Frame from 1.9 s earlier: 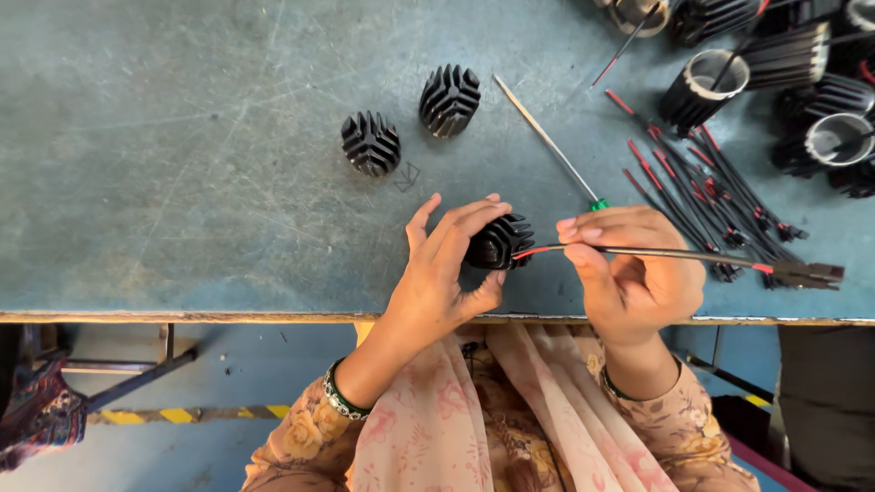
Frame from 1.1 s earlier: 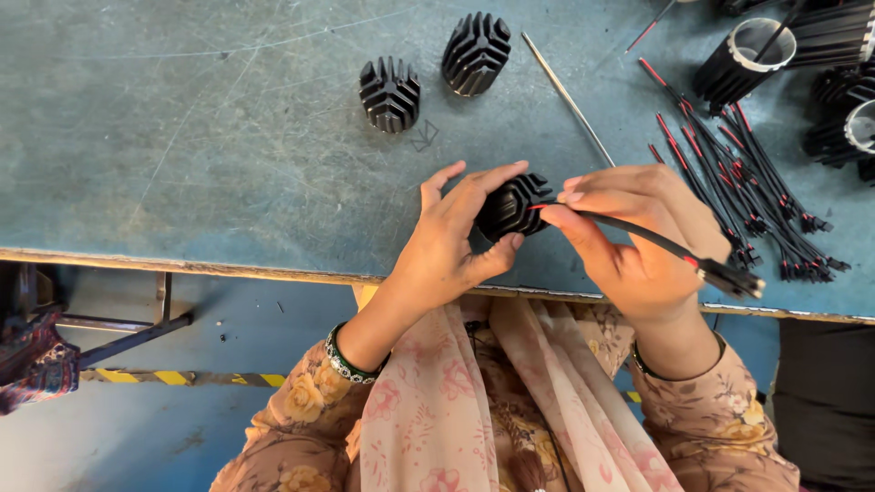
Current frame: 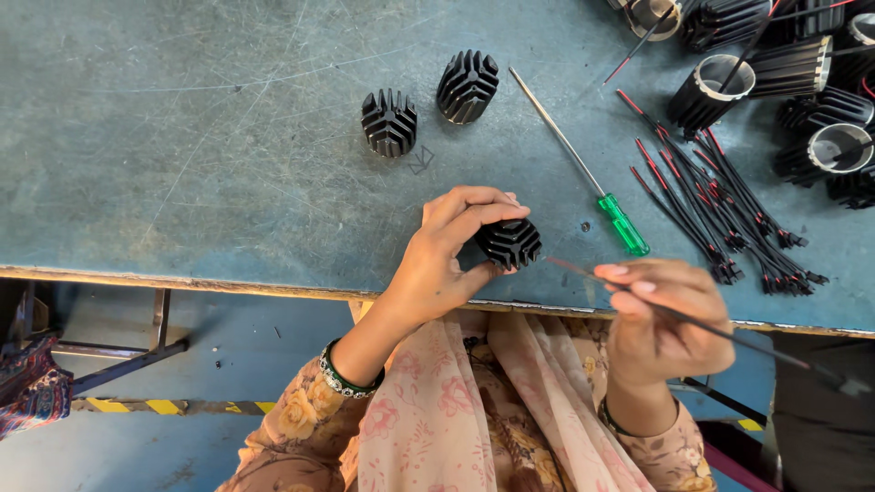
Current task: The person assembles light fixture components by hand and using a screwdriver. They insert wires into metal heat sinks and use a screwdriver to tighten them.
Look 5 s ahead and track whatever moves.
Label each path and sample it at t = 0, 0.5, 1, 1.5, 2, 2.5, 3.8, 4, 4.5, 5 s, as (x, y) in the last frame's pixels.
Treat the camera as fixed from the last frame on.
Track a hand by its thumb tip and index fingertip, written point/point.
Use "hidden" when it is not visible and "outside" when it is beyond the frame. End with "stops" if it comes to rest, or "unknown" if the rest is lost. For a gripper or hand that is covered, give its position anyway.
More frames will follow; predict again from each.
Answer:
black finned heat sink: (509, 241) (508, 240) (507, 240) (507, 237) (506, 236) (502, 234) (523, 238) (531, 247) (560, 220) (538, 221)
black and red connector wire: (697, 323) (633, 347) (620, 349) (579, 351) (571, 354) (565, 347) (586, 267) (590, 275) (562, 178) (534, 188)
left hand: (507, 270)/(521, 213) (505, 269)/(520, 213) (509, 268)/(521, 214) (512, 267)/(523, 211) (512, 265)/(523, 209) (509, 265)/(524, 210) (542, 288)/(546, 214) (553, 302)/(565, 226) (580, 275)/(580, 196) (564, 264)/(562, 194)
right hand: (618, 293)/(645, 283) (558, 306)/(587, 299) (544, 302)/(578, 297) (523, 297)/(554, 293) (518, 304)/(552, 301) (517, 301)/(549, 297) (567, 274)/(581, 264) (575, 290)/(584, 275) (621, 285)/(620, 266) (548, 289)/(547, 281)

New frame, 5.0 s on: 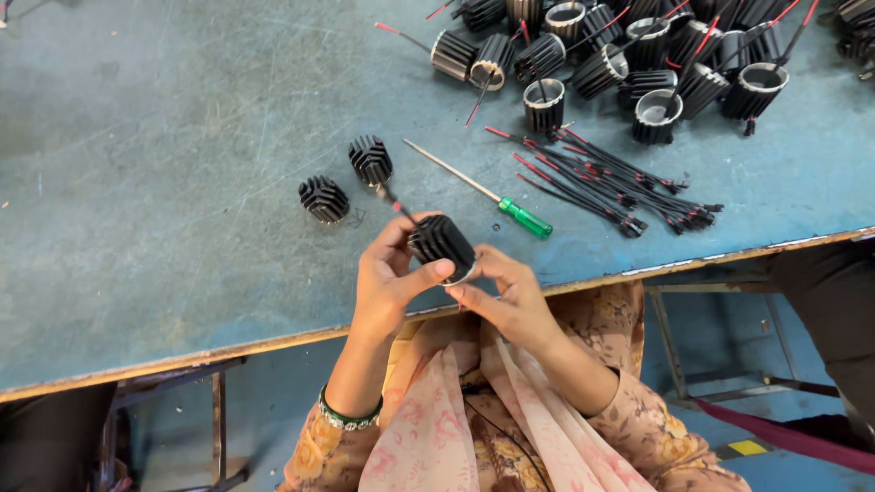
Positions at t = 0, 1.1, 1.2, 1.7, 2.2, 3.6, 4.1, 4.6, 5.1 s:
black finned heat sink: (442, 249) (468, 243) (475, 244) outside outside outside outside outside hidden
black and red connector wire: (413, 221) (502, 265) (519, 253) outside outside hidden hidden hidden hidden
black finned heat sink: (369, 160) (369, 160) (369, 160) (369, 160) (369, 160) (427, 243) (414, 240) (405, 251) (420, 264)
black and red connector wire: hidden hidden hidden hidden hidden hidden (575, 208) (571, 193) (522, 244)
left hand: (447, 264)/(435, 219) (446, 245)/(436, 233) (457, 248)/(439, 227) (342, 270)/(305, 251) (350, 271)/(320, 248) (440, 267)/(405, 206) (428, 264)/(399, 226) (423, 270)/(391, 221) (434, 282)/(410, 244)
right hand: (458, 293)/(456, 288) (478, 264)/(482, 248) (494, 247)/(497, 236) outside outside (567, 206)/(574, 195) (565, 212)/(567, 197) (575, 199)/(574, 190) (534, 244)/(525, 240)

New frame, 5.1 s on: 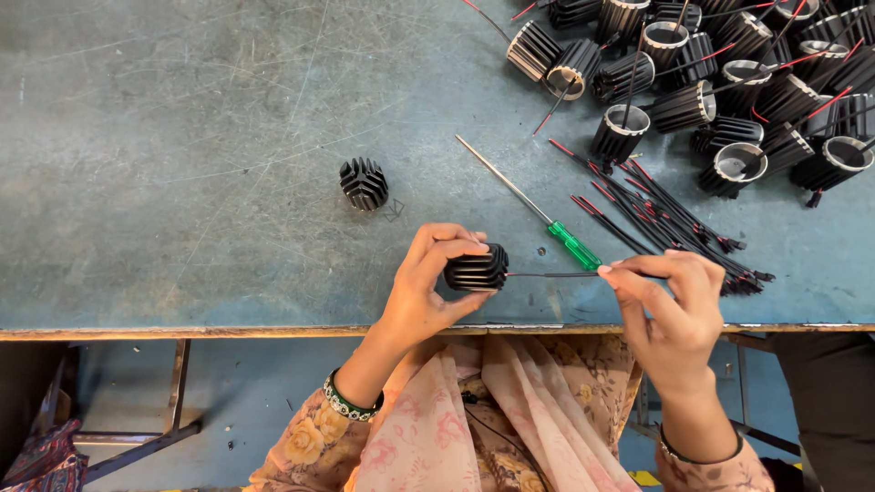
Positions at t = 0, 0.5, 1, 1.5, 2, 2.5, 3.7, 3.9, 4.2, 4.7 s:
black finned heat sink: (476, 267) (480, 271) (482, 273) (483, 273) (485, 277) (488, 279) (466, 260) stops
black and red connector wire: (602, 273) (602, 268) (578, 269) (575, 268) (540, 277) (543, 278) (683, 238) (585, 173) (569, 169) (569, 169)
green-handled screwdriver: (533, 208) (533, 208) (533, 208) (533, 208) (533, 208) (533, 208) (533, 208) (533, 208) (533, 208) (736, 288)
left hand: (490, 290)/(480, 248) (491, 294)/(487, 251) (491, 297)/(491, 253) (489, 298)/(492, 252) (491, 303)/(495, 255) (495, 304)/(491, 257) (491, 281)/(484, 226) (490, 276)/(483, 236) (492, 285)/(475, 239) (471, 287)/(458, 233)
right hand: (613, 274)/(610, 271) (616, 269)/(610, 266) (593, 272)/(583, 266) (592, 275)/(578, 267) (558, 284)/(551, 279) (550, 283)/(553, 272) (678, 243)/(689, 244) (586, 187)/(599, 171) (569, 255)/(591, 223) (814, 324)/(797, 314)

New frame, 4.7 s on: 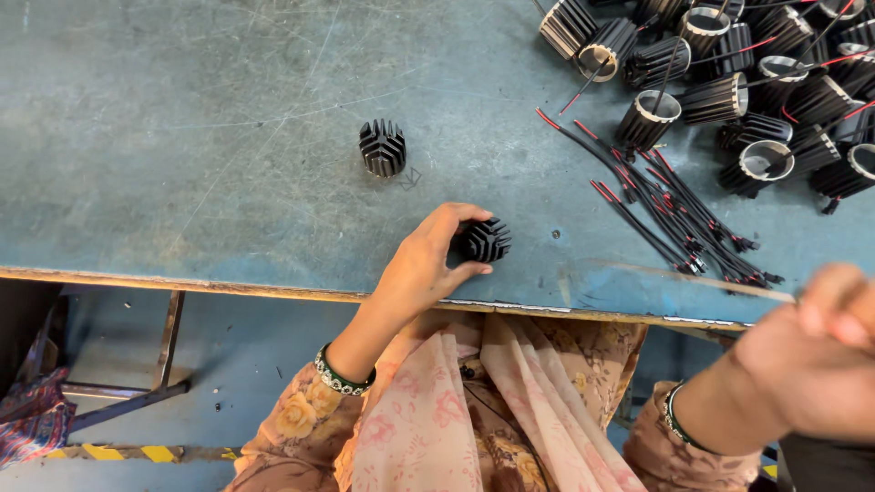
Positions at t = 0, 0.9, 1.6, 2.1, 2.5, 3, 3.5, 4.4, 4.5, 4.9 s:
black finned heat sink: (483, 239) (486, 242) (484, 237) (497, 281) (510, 278) (510, 267) (495, 235) (503, 273) (496, 273) (502, 278)
green-handled screwdriver: (766, 292) (529, 257) (528, 261) (539, 240) (543, 226) (547, 214) (542, 225) (531, 250) (534, 257) (547, 297)
left hand: (488, 269)/(482, 212) (493, 272)/(481, 216) (491, 276)/(487, 210) (531, 248)/(549, 210) (546, 245)/(563, 232) (543, 235)/(554, 208) (522, 253)/(504, 217) (523, 288)/(515, 244) (524, 289)/(516, 254) (516, 294)/(514, 259)
right hand: (849, 335)/(830, 324) (666, 306)/(614, 274) (596, 163)/(581, 224) (550, 214)/(524, 211) (496, 210)/(567, 106) (593, 149)/(553, 185) (631, 182)/(575, 217) (620, 164)/(595, 231) (551, 186)/(552, 248) (665, 379)/(656, 383)

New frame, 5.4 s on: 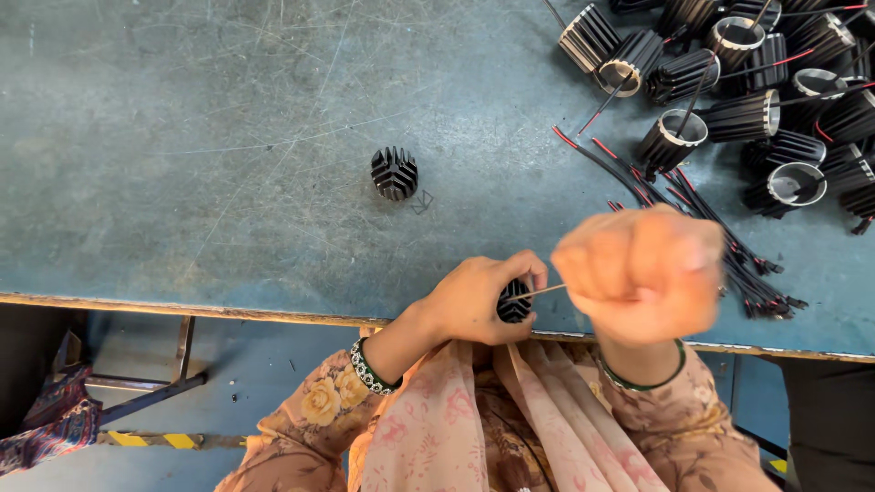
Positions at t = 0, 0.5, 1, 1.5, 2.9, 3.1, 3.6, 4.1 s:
green-handled screwdriver: (561, 287) (539, 381) (552, 332) (563, 377) (537, 342) (571, 378) (597, 348) (587, 352)
left hand: (527, 319)/(533, 284) (521, 326)/(523, 290) (527, 321)/(523, 289) (520, 309)/(507, 285) (520, 318)/(510, 286) (532, 314)/(530, 278) (524, 313)/(509, 291) (526, 310)/(527, 278)
right hand: (696, 260)/(665, 291) outside/(636, 474) (701, 384)/(663, 376) (659, 489)/(650, 452) (647, 390)/(637, 376) (531, 409)/(559, 396) (711, 404)/(695, 404) (534, 360)/(558, 358)

